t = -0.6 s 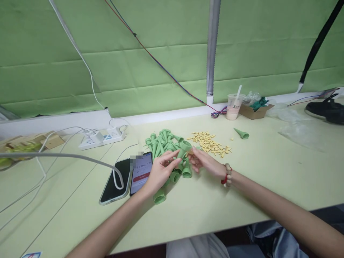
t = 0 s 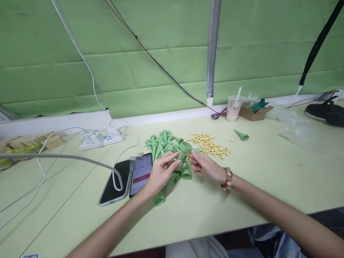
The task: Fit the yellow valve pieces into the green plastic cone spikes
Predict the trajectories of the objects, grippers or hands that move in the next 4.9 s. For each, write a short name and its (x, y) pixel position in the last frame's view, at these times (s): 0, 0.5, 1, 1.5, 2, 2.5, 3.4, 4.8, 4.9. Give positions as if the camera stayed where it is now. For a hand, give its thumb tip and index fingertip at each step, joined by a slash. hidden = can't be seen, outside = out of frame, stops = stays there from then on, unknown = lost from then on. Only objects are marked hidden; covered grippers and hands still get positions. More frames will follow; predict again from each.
green plastic cone spike: (183, 152) (187, 155) (184, 151) (185, 153) (213, 128) (234, 132) (237, 134) stops
green plastic cone spike: hidden hidden hidden hidden hidden hidden hidden (194, 144) (202, 137)
left hand: (181, 162)/(184, 154) (180, 164)/(186, 158) (181, 162)/(184, 155) (180, 162)/(184, 154) (171, 152)/(173, 145) (166, 153)/(170, 148) (163, 156)/(168, 151) (192, 162)/(193, 155) (197, 148)/(198, 140)
right hand: (190, 152)/(198, 165) (191, 150)/(197, 164) (192, 151)/(194, 164) (193, 153)/(189, 160) (211, 134)/(208, 129) (231, 134)/(230, 134) (205, 146)/(206, 140) (201, 144)/(198, 139) (210, 135)/(207, 131)

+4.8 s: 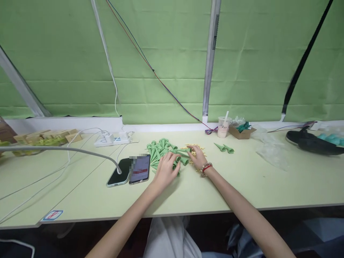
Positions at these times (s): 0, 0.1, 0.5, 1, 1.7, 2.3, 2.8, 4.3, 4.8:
green plastic cone spike: (184, 150) (189, 146) (194, 155) (186, 148) (177, 144) (178, 144) (174, 148) (184, 148) (185, 148)
yellow valve piece: hidden hidden hidden hidden hidden (193, 156) (199, 147) (193, 147) (191, 147)
left hand: (178, 162)/(181, 157) (184, 153)/(186, 148) (191, 151)/(192, 153) (191, 153)/(187, 150) (183, 147)/(178, 145) (183, 147)/(179, 145) (182, 146)/(181, 145) (190, 152)/(184, 141) (190, 153)/(184, 141)
right hand: (189, 151)/(188, 147) (196, 145)/(195, 142) (193, 142)/(193, 142) (194, 149)/(192, 149) (193, 155)/(192, 153) (193, 156)/(193, 157) (199, 144)/(198, 146) (193, 146)/(191, 144) (192, 147)/(189, 146)

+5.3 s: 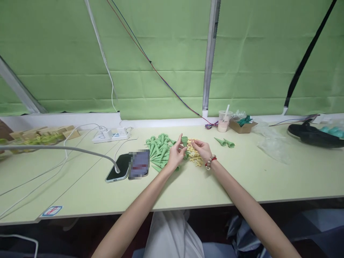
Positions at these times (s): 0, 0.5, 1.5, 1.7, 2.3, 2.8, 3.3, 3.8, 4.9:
left hand: (187, 148)/(183, 134) (187, 145)/(182, 133) (191, 148)/(189, 137) (190, 149)/(190, 136) (187, 143)/(188, 147) (187, 143)/(191, 148) stops
right hand: (191, 142)/(189, 141) (191, 141)/(190, 139) (190, 145)/(191, 152) (192, 141)/(192, 152) (191, 143)/(189, 148) (191, 144)/(189, 147) (193, 140)/(192, 148) (192, 143)/(191, 144) (192, 141)/(193, 149)

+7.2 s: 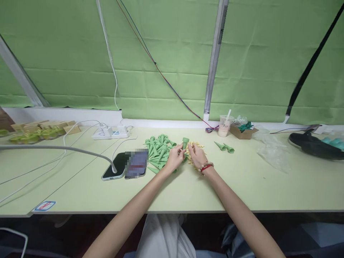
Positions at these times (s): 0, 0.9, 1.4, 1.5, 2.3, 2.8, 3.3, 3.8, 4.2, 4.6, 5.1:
yellow valve piece: hidden (188, 146) hidden hidden hidden (201, 143) hidden hidden hidden hidden hidden
yellow valve piece: hidden hidden hidden hidden hidden hidden (196, 152) (197, 144) (195, 145) (192, 143) (190, 143)
left hand: (185, 150)/(188, 149) (185, 149)/(187, 148) (185, 153)/(186, 156) (185, 152)/(187, 154) (187, 152)/(188, 153) (184, 148)/(186, 145) (183, 146)/(182, 145) (187, 148)/(184, 145) (191, 152)/(184, 147) (192, 154)/(184, 141) (190, 154)/(183, 140)
right hand: (189, 143)/(190, 151) (188, 146)/(189, 149) (189, 145)/(190, 153) (190, 144)/(192, 153) (190, 144)/(190, 153) (202, 143)/(199, 143) (196, 152)/(196, 152) (197, 140)/(199, 144) (194, 144)/(197, 143) (194, 143)/(193, 141) (192, 144)/(192, 140)

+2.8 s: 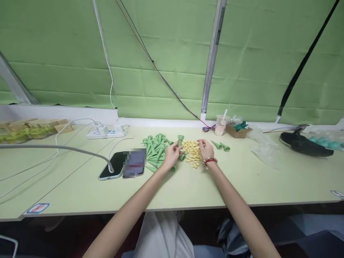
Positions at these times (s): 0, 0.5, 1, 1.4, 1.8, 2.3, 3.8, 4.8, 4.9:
green plastic cone spike: (181, 141) (176, 142) (181, 144) (180, 147) (181, 147) stops
yellow valve piece: hidden (193, 151) (195, 143) (193, 144) (190, 143) (189, 142) (189, 145) stops
left hand: (182, 147)/(184, 144) (181, 145)/(181, 144) (186, 147)/(182, 144) (189, 151)/(182, 146) (190, 153)/(182, 140) (189, 153)/(182, 139) (185, 153)/(186, 140) stops
right hand: (200, 142)/(196, 142) (194, 151)/(194, 151) (195, 140)/(196, 143) (192, 143)/(195, 142) (192, 142)/(191, 140) (191, 143)/(190, 139) (190, 142)/(192, 150) (191, 142)/(190, 153) (189, 144)/(189, 150)

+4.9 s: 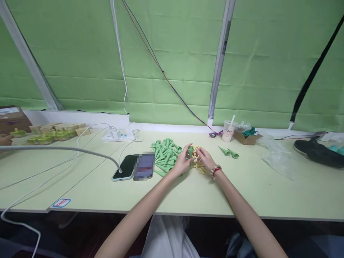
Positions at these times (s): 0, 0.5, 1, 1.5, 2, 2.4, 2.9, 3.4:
green plastic cone spike: (191, 151) (192, 151) (191, 150) (192, 149) (195, 150) (196, 150) (197, 153) (215, 151)
left hand: (193, 159)/(193, 144) (192, 159)/(193, 143) (192, 157)/(189, 140) (194, 156)/(195, 145) (196, 156)/(198, 153) (194, 155)/(197, 149) (194, 157)/(197, 152) (196, 163)/(203, 162)
right hand: (197, 149)/(196, 155) (196, 149)/(198, 156) (196, 149)/(199, 156) (197, 149)/(199, 156) (200, 147)/(201, 156) (200, 145)/(202, 156) (201, 146)/(196, 146) (212, 154)/(214, 148)

